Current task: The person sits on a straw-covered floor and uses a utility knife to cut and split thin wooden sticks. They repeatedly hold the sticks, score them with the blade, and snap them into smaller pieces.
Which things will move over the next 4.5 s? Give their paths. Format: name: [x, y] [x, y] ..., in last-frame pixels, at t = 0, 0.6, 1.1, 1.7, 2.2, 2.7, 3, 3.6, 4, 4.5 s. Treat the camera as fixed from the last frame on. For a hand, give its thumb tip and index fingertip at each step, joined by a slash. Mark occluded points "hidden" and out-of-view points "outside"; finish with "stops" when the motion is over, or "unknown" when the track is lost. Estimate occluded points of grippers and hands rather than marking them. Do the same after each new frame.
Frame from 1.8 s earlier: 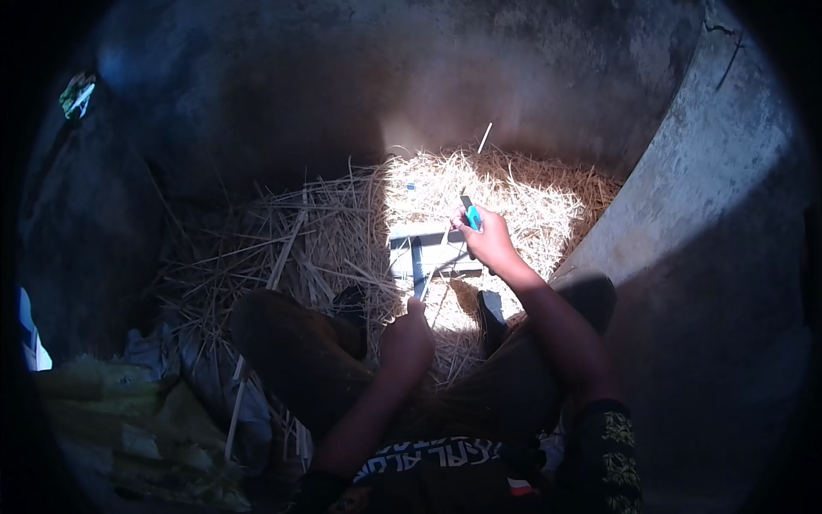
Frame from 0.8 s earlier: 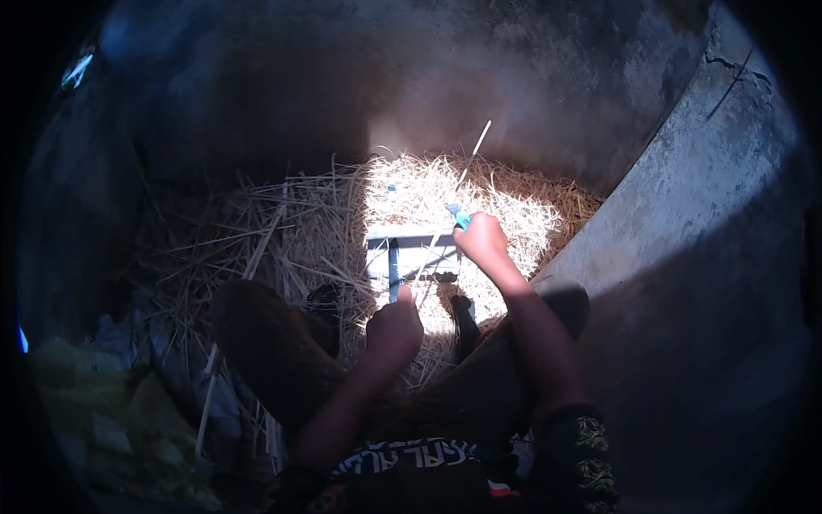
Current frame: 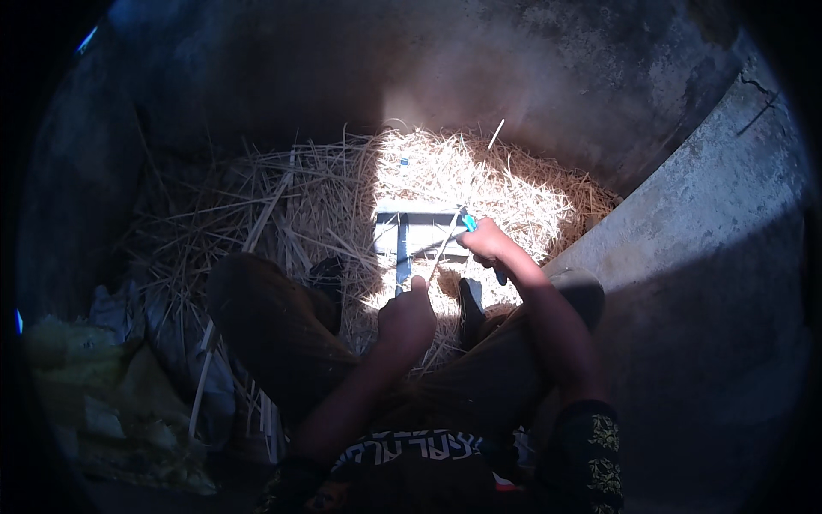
long thin bamboo strip: [459, 213] [455, 214] [457, 216] [456, 215] [455, 216] [454, 211] [462, 214] [436, 203] [386, 113] [410, 42]
blue utility knife: [475, 231] [468, 226] [479, 217] [479, 249] [468, 226] [474, 217] [478, 215] [490, 246] [439, 258] [419, 292]
left hand: [426, 291]/[418, 297] [426, 295]/[416, 301] [424, 293]/[414, 296] [418, 292]/[411, 287] [423, 297]/[412, 300] [419, 289]/[409, 288] [426, 291]/[415, 295] [408, 283]/[396, 290] [316, 226]/[309, 247] [397, 73]/[392, 77]
right hand: [461, 240]/[468, 244] [464, 236]/[471, 234] [474, 225]/[480, 228] [453, 241]/[451, 249] [465, 235]/[472, 235] [466, 224]/[477, 226] [468, 221]/[478, 226] [465, 228]/[470, 234] [436, 266]/[442, 263] [366, 170]/[370, 138]

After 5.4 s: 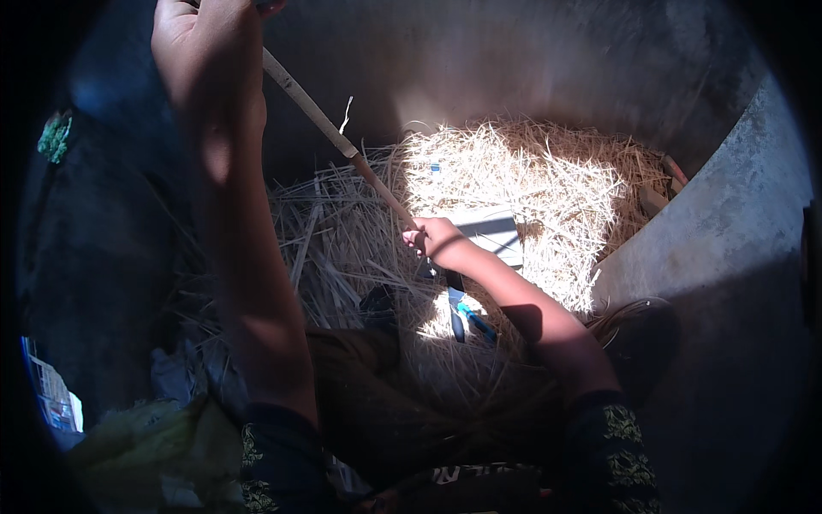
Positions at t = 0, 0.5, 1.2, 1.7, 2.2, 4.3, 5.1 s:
long thin bamboo strip: [337, 137] [346, 169] [331, 123] [264, 163] [265, 164] [262, 168] [277, 181]
black kitchen knife: [456, 302] [453, 288] [471, 237] [385, 330] [392, 334] [336, 354] [284, 369]
left hand: outside/[193, 4] [206, 16]/[202, 16] outside [146, 27]/[159, 31] [158, 19]/[172, 23] [145, 59]/[157, 56] [135, 52]/[147, 53]
right hand: [409, 234]/[409, 238] [451, 328]/[467, 331] [471, 245]/[479, 257] [448, 318]/[462, 333] [443, 312]/[459, 333] [403, 297]/[436, 331] [389, 268]/[422, 294]

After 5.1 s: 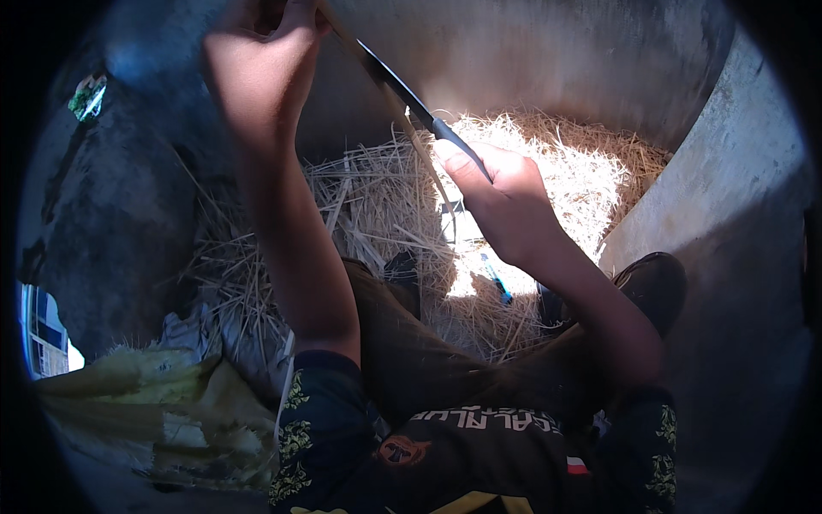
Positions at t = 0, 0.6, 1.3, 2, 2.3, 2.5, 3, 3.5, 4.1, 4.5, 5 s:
long thin bamboo strip: [384, 86] [389, 93] [400, 105] [380, 92] [400, 96] [403, 95] [389, 83] [381, 103] [373, 104] [372, 102] [377, 110]
black kitchen knife: [425, 117] [447, 160] [445, 158] [520, 68] [448, 163] [449, 166] [422, 99] [431, 178] [400, 132] [424, 175] [428, 168]
left hand: outside outside outside outside outside outside outside outside outside/[327, 12] [280, 0]/[316, 30] [284, 7]/[323, 38]
right hand: [448, 155]/[465, 193] [470, 188]/[475, 223] [473, 215]/[474, 192] [537, 116]/[513, 169] [488, 228]/[478, 203] [480, 239]/[477, 236] [447, 147]/[455, 183] [450, 194]/[455, 221] [432, 184]/[438, 217] [443, 213]/[450, 242] [459, 221]/[460, 237]

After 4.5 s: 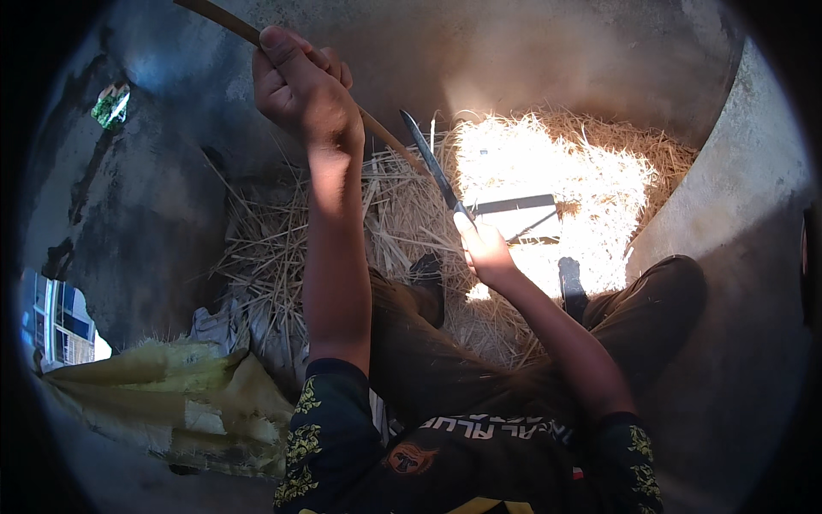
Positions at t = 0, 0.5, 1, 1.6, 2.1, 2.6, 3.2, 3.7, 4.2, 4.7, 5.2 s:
long thin bamboo strip: [367, 120] [370, 128] [367, 125] [365, 120] [332, 121] [379, 127] [332, 158] [347, 143] [363, 120] [397, 103] [377, 93]
black kitchen knife: [441, 181] [442, 174] [467, 204] [481, 233] [448, 189] [503, 236] [488, 233] [462, 206] [494, 143] [627, 121] [536, 241]
left hand: [267, 33]/[307, 55] [271, 41]/[314, 64] [275, 41]/[315, 66] [270, 42]/[313, 70] [174, 77]/[235, 70] [232, 75]/[272, 83] [161, 121]/[199, 117] [200, 119]/[241, 114] [247, 67]/[296, 74] [345, 21]/[343, 27] [309, 34]/[303, 39]
right hand: [460, 219]/[467, 247] [474, 227]/[477, 243] [487, 217]/[494, 248] [487, 250]/[494, 269] [462, 231]/[466, 249] [504, 257]/[513, 270] [478, 254]/[491, 265] [475, 241]/[482, 246] [482, 190]/[487, 199] [542, 181]/[544, 199] [528, 263]/[538, 271]

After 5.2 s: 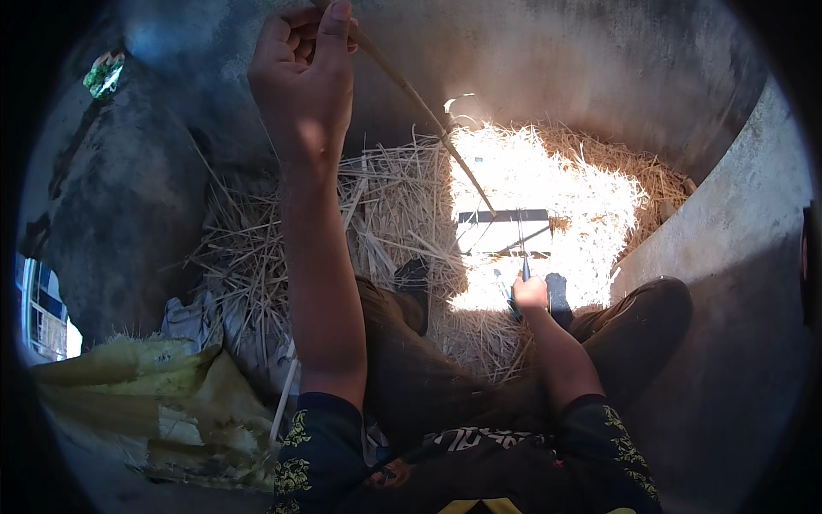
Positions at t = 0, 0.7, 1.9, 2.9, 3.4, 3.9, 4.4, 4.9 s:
long thin bamboo strip: [406, 86] [391, 100] [380, 123] [380, 127] [385, 124] [390, 118] [338, 110] [434, 131]
blue utility knife: [512, 306] [512, 306] hidden hidden hidden hidden [500, 286] [536, 218]
black kitchen knife: [524, 254] [554, 247] [552, 225] [555, 237] [555, 243] [550, 238] [559, 276] [559, 276]
left hand: [344, 6]/[332, 13] [300, 21]/[321, 27] [256, 36]/[300, 63] [248, 43]/[296, 72] [248, 36]/[299, 68] [250, 37]/[299, 69] [174, 59]/[232, 94] [214, 171]/[279, 161]
right hand: [515, 275]/[524, 284] [524, 261]/[527, 264] [501, 264]/[505, 267] [503, 268]/[508, 273] [502, 261]/[505, 268] [496, 263]/[502, 271] [494, 295]/[504, 290] [527, 194]/[526, 201]

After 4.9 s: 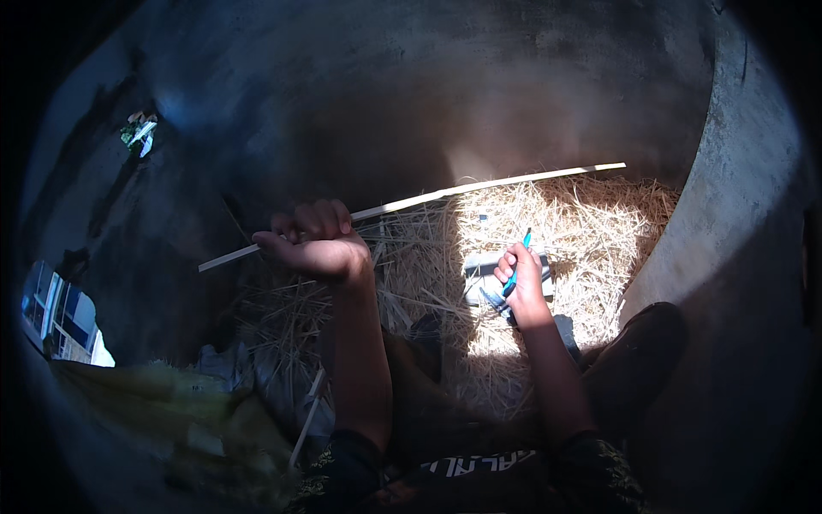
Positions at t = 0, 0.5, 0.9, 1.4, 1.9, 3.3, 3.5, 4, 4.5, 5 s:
long thin bamboo strip: [405, 203] [505, 213] [439, 246] [475, 263] [482, 273] [560, 243] [594, 248] [442, 185] [473, 210] [472, 224]
blue utility knife: [518, 263] [542, 220] [480, 249] [501, 291] [497, 311] [619, 108] [670, 107] [576, 211] [541, 246] [540, 237]
left hand: [251, 236]/[295, 231] [443, 342]/[448, 322] [430, 313]/[447, 316] [461, 316]/[470, 330] [472, 328]/[478, 343] [507, 345]/[509, 363] [515, 369]/[511, 390] [475, 245]/[472, 246] [507, 250]/[501, 252] [503, 251]/[502, 255]
right hand: [515, 243]/[515, 249] [531, 181]/[509, 189] [448, 237]/[437, 247] [489, 294]/[500, 292] [487, 304]/[495, 305] [621, 113]/[620, 116] [680, 117]/[679, 120] [578, 207]/[581, 203] [543, 227]/[549, 235] [546, 225]/[548, 229]

